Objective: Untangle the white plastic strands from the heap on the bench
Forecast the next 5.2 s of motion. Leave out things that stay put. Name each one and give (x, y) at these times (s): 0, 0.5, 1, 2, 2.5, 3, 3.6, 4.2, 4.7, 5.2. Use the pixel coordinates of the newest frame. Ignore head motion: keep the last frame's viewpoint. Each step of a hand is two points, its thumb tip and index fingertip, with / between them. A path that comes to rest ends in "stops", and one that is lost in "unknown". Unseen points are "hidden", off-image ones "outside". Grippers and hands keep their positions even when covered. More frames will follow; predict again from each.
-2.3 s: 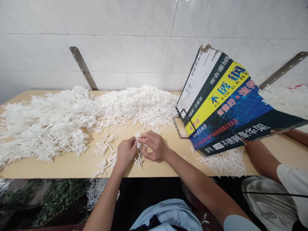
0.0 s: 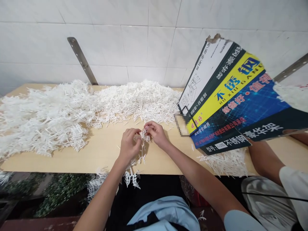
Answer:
branched white plastic strand cluster: (140, 149) (138, 153) (138, 152) (141, 152) (140, 156) (139, 159) (138, 157) (138, 154) (137, 155) (137, 158)
left hand: (139, 136)/(141, 132) (142, 134)/(140, 141) (141, 136)/(142, 142) (147, 134)/(141, 142) (145, 134)/(141, 143) (147, 137)/(143, 146) (146, 138)/(145, 144) (141, 133)/(141, 133) (140, 134)/(139, 139) (143, 135)/(141, 140)
right hand: (144, 127)/(145, 128) (139, 134)/(138, 132) (144, 128)/(146, 133) (149, 125)/(149, 132) (144, 131)/(140, 124) (157, 121)/(153, 124) (153, 124)/(150, 129) (145, 131)/(143, 129) (159, 119)/(156, 120) (160, 118)/(156, 124)

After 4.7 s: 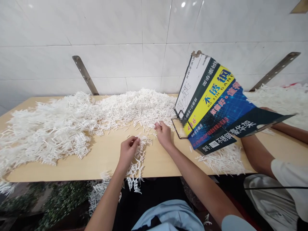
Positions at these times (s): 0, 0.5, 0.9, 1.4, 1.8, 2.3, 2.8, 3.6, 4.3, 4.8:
left hand: (140, 139)/(140, 143) (143, 140)/(142, 145) (141, 137)/(141, 140) (137, 135)/(138, 139) (147, 138)/(146, 142) (137, 136)/(138, 139) (136, 136)/(136, 141) (139, 136)/(139, 142) (141, 141)/(140, 150) (135, 136)/(137, 142)
right hand: (158, 123)/(155, 125) (158, 122)/(155, 128) (144, 132)/(142, 132) (143, 133)/(142, 132) (154, 124)/(153, 131) (145, 132)/(143, 129) (146, 131)/(144, 128) (142, 137)/(139, 132) (153, 130)/(149, 129) (149, 132)/(145, 127)

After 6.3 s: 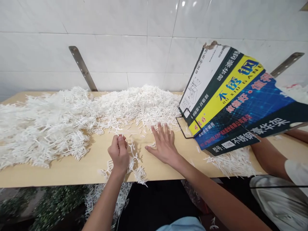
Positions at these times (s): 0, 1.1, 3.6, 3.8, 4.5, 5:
branched white plastic strand cluster: (134, 160) (116, 175) (147, 169) (144, 161) (154, 156) (164, 173)
left hand: (121, 135)/(125, 142) (104, 155)/(109, 164) (140, 168)/(144, 181) (136, 151)/(139, 160) (151, 153)/(147, 134) (164, 172)/(164, 180)
right hand: (146, 144)/(152, 125) (142, 128)/(137, 122) (145, 82)/(142, 86) (134, 125)/(133, 130) (163, 117)/(162, 121) (188, 113)/(183, 117)

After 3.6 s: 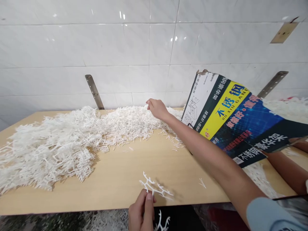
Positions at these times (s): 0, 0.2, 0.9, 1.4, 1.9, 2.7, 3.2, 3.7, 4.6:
branched white plastic strand cluster: (155, 192) (151, 182) (162, 176) (174, 197) (153, 191) (159, 173) (144, 165) (147, 169) (149, 159)
left hand: (148, 191)/(153, 207) (143, 171)/(146, 182) (158, 174)/(153, 152) (174, 195)/(175, 206) (148, 191)/(151, 189) (172, 179)/(170, 176) (151, 156)/(148, 170) (156, 167)/(154, 175) (148, 161)/(148, 170)
right hand: (149, 103)/(146, 106) (141, 143)/(140, 148) (169, 135)/(168, 139) (191, 131)/(188, 135) (170, 200)/(174, 207) (168, 183)/(163, 182) outside/(149, 209) (143, 172)/(145, 164) (154, 149)/(162, 160)

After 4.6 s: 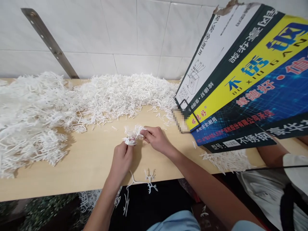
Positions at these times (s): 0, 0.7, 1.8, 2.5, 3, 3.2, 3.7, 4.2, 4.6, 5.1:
branched white plastic strand cluster: (134, 140) (143, 142) (123, 140) (129, 140) (119, 140) (115, 144) (119, 147) (136, 148) (127, 146) (129, 147)
left hand: (132, 141)/(133, 150) (137, 147)/(134, 152) (133, 138)/(125, 142) (134, 144)/(128, 137) (117, 130)/(120, 147) (131, 138)/(121, 141) (120, 134)/(136, 138) (142, 145)/(138, 146) (138, 140)/(134, 142) (138, 141)/(135, 142)
right hand: (139, 130)/(148, 140) (154, 120)/(158, 132) (150, 121)/(151, 131) (145, 128)/(148, 138) (145, 128)/(148, 138) (140, 134)/(144, 143) (139, 136)/(144, 144) (140, 136)/(146, 145) (146, 124)/(144, 127) (146, 124)/(145, 125)

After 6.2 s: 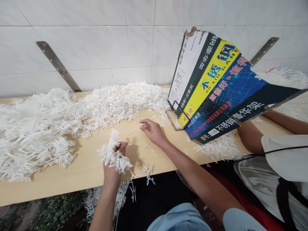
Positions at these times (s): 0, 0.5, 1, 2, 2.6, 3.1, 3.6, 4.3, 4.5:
branched white plastic strand cluster: (116, 158) (113, 159) (110, 160) (138, 141) (137, 139) stops
right hand: (141, 127)/(140, 124) (173, 151)/(170, 144) (131, 134)/(130, 122) (148, 122)/(145, 128) (145, 120)/(144, 118) (146, 119)/(144, 120) (151, 114)/(148, 120) (145, 119)/(144, 115) (138, 134)/(135, 130)

